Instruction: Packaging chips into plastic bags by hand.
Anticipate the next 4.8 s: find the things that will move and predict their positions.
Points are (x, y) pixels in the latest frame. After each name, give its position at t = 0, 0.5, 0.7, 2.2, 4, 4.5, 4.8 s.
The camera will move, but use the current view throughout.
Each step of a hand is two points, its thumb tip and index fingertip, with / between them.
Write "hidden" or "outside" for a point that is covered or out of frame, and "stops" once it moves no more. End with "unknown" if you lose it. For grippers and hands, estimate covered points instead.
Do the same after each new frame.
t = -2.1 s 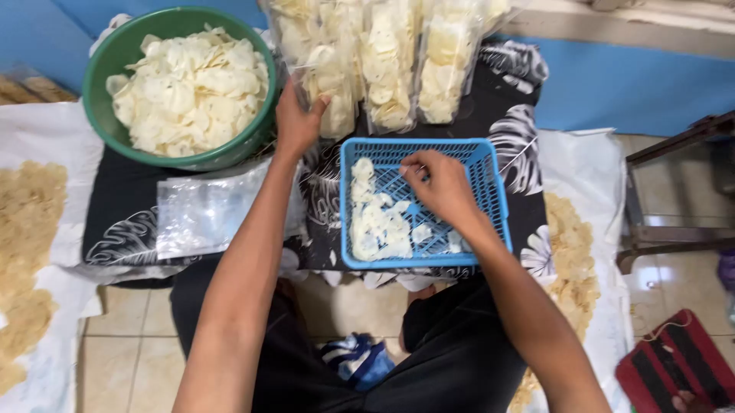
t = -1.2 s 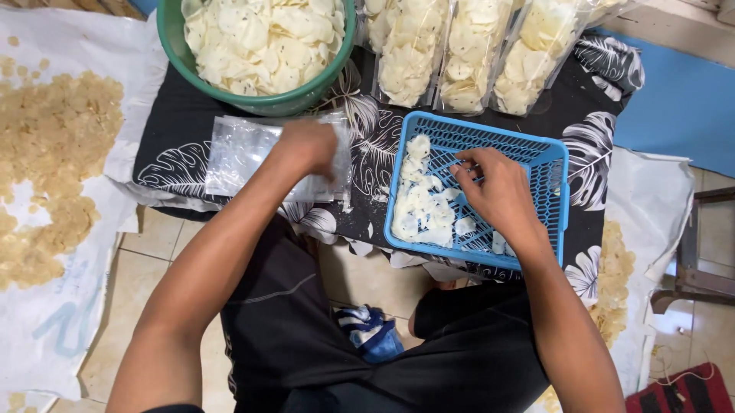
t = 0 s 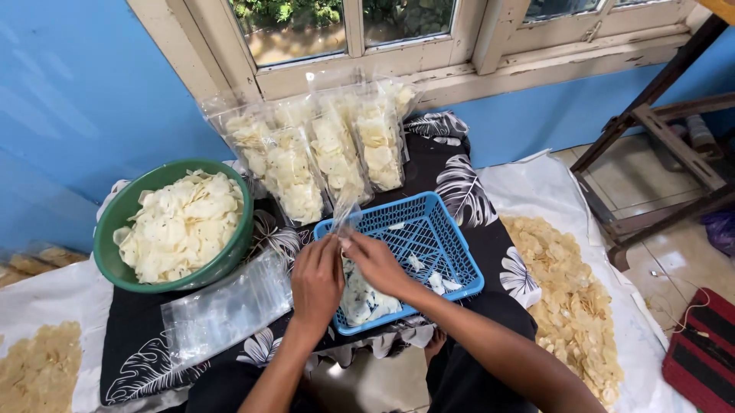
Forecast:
clear plastic zip bag: (343, 218) (309, 223) (337, 231) (391, 243) (275, 247) (284, 245) (275, 248)
left hand: (336, 250)/(337, 239) (343, 265)/(338, 271) (344, 261)/(336, 268) (431, 336)/(414, 292) (332, 253)/(281, 212) (335, 255)/(280, 211) (329, 257)/(274, 209)
right hand: (345, 242)/(338, 232) (337, 261)/(332, 251) (345, 247)/(336, 243) (360, 215)/(340, 197) outside/(561, 346) unknown

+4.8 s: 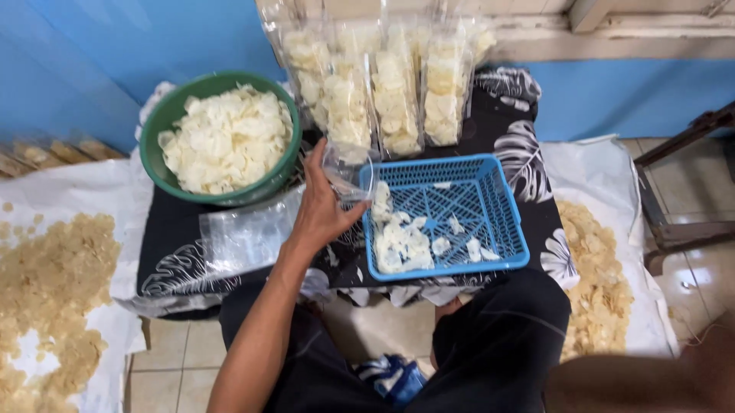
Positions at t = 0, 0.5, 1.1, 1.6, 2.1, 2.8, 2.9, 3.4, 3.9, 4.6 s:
clear plastic zip bag: (349, 171) (349, 173) (340, 165) (345, 167) (354, 179) (358, 188) (354, 188) (359, 188) (313, 170) (348, 186)
small handful of chips: hidden hidden hidden hidden hidden (400, 223) (402, 199) (382, 176) hidden hidden
left hand: (370, 203)/(325, 142) (365, 203)/(325, 146) (357, 194)/(312, 141) (357, 196)/(317, 142) (366, 207)/(329, 150) (371, 216)/(334, 163) (368, 215)/(329, 165) (369, 218)/(333, 166) (354, 189)/(283, 157) (369, 215)/(314, 162)
right hand: (646, 229)/(644, 224) (453, 216)/(455, 204) (407, 209)/(409, 199) (391, 210)/(387, 201) (399, 244)/(391, 221) (397, 229)/(398, 219) (401, 206)/(403, 195) (371, 185)/(375, 159) (404, 176)/(400, 168) (381, 245)/(376, 221)

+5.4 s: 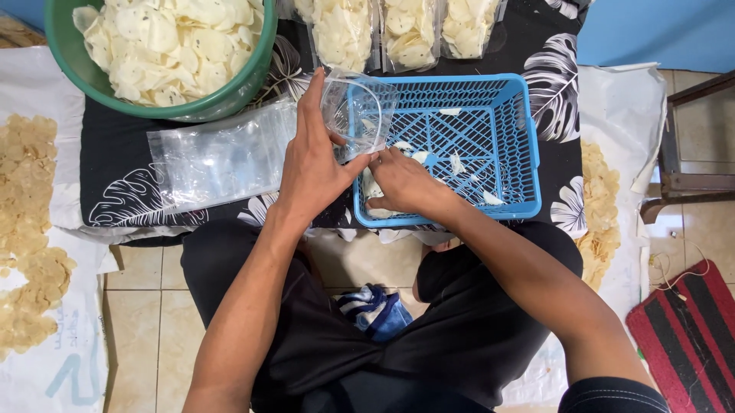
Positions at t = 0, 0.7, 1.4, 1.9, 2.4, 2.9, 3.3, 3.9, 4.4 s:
small handful of chips: (374, 187) (372, 181) (428, 80) (370, 112) hidden hidden hidden hidden hidden
small handful of chips: hidden hidden hidden hidden hidden (394, 187) (395, 188) (436, 92) (356, 109)
left hand: (369, 156)/(318, 73) (373, 160)/(314, 73) (363, 152)/(302, 73) (373, 160)/(322, 83) (380, 164)/(324, 86) (379, 164)/(321, 86) (376, 164)/(321, 85) stops
right hand: (373, 206)/(375, 166) (375, 188)/(385, 179) (416, 80)/(429, 65) (368, 104)/(376, 93) (441, 196)/(445, 164) (413, 175)/(403, 161) (411, 197)/(402, 178) (437, 106)/(442, 92) (370, 97)/(370, 86)

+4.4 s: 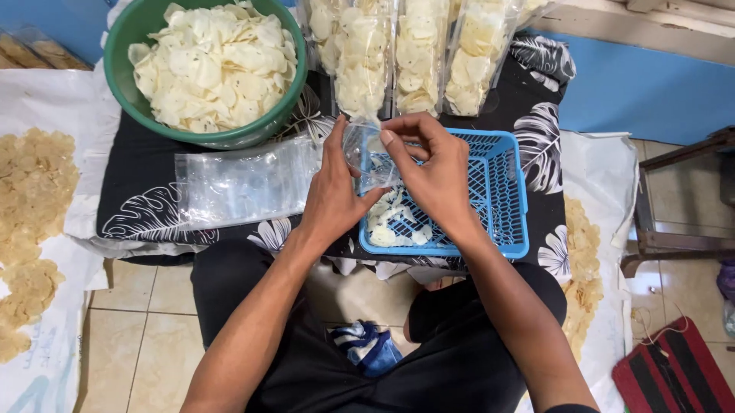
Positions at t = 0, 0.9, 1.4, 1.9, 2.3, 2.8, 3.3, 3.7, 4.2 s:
clear plastic zip bag: (367, 151) (372, 154) (357, 146) (351, 151) (355, 150) (368, 152) (370, 152) (333, 126) (332, 120)
small handful of chips: hidden hidden (397, 207) (381, 219) (388, 199) (409, 145) hidden hidden hidden
left hand: (382, 190)/(341, 119) (380, 188)/(350, 118) (378, 181)/(330, 114) (379, 180)/(330, 115) (376, 185)/(330, 115) (377, 188)/(337, 120) (378, 186)/(346, 118) (372, 159)/(355, 81) (280, 100)/(208, 62)
right hand: (387, 135)/(388, 126) (400, 148)/(389, 139) (421, 149)/(420, 132) (379, 225)/(378, 200) (396, 201)/(389, 191) (404, 157)/(408, 129) (404, 144)/(387, 140) (390, 148)/(395, 122) (372, 113)/(393, 76)

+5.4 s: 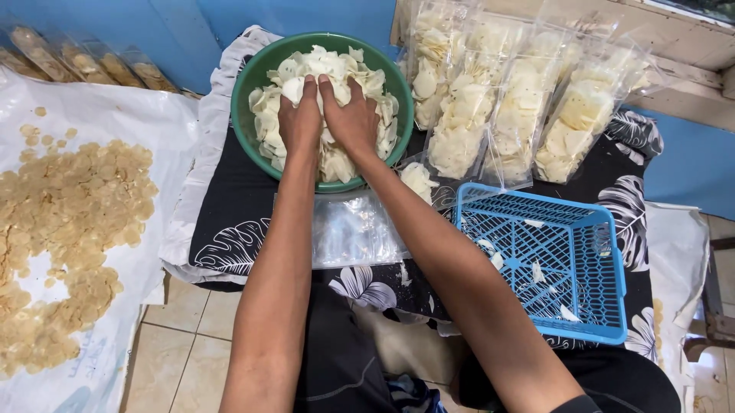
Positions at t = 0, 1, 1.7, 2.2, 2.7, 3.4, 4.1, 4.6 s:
large double handful of chips: (318, 92) (371, 64) (591, 247) (540, 251) stops
large double handful of chips: hidden hidden hidden hidden hidden (335, 64) (340, 55) (357, 44)
left hand: (310, 80)/(299, 89) (377, 54)/(354, 40) (626, 258)/(585, 238) (536, 251)/(535, 245) (337, 105)/(306, 91) (329, 61)/(320, 73) (334, 51)/(334, 63) (362, 44)/(361, 44)
right hand: (321, 81)/(350, 80) (399, 60)/(402, 51) (613, 257)/(616, 242) (550, 270)/(555, 249) (428, 149)/(432, 136) (333, 57)/(355, 57) (347, 54)/(360, 57) (384, 49)/(394, 39)

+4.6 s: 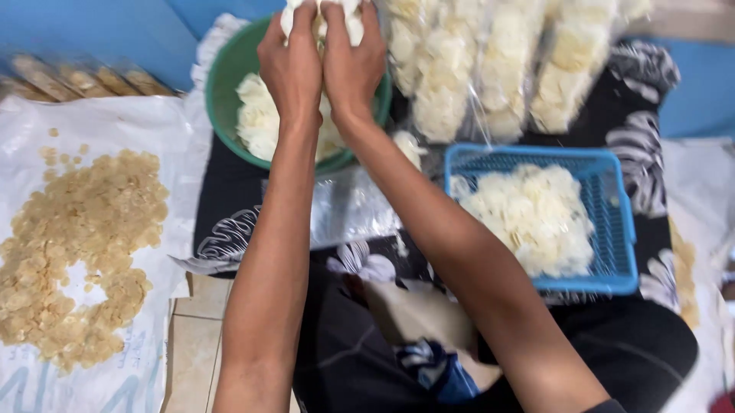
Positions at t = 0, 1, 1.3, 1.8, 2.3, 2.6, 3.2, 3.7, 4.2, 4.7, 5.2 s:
large double handful of chips: (322, 17) (528, 216) (528, 216) (528, 216) (528, 216) (528, 216) (528, 216) (528, 216) hidden hidden hidden
large double handful of chips: hidden hidden (309, 118) (300, 107) (309, 104) (310, 89) (289, 40) (504, 111) (544, 233) (523, 216) (523, 216)
left hand: (307, 12)/(313, 14) (511, 235)/(524, 223) (463, 186)/(448, 152) (286, 78)/(250, 113) (297, 77)/(286, 102) (296, 73)/(288, 86) (277, 21)/(280, 21) (522, 112)/(501, 92) (541, 236)/(538, 199) (329, 98)/(295, 77) (276, 47)/(247, 66)
right hand: (335, 16)/(352, 5) (575, 233)/(582, 232) (576, 226)/(585, 216) (300, 93)/(346, 79) (306, 81)/(340, 77) (305, 76)/(335, 75) (294, 29)/(304, 28) (519, 117)/(509, 105) (573, 235)/(580, 208) (416, 136)/(417, 122) (302, 53)/(340, 61)

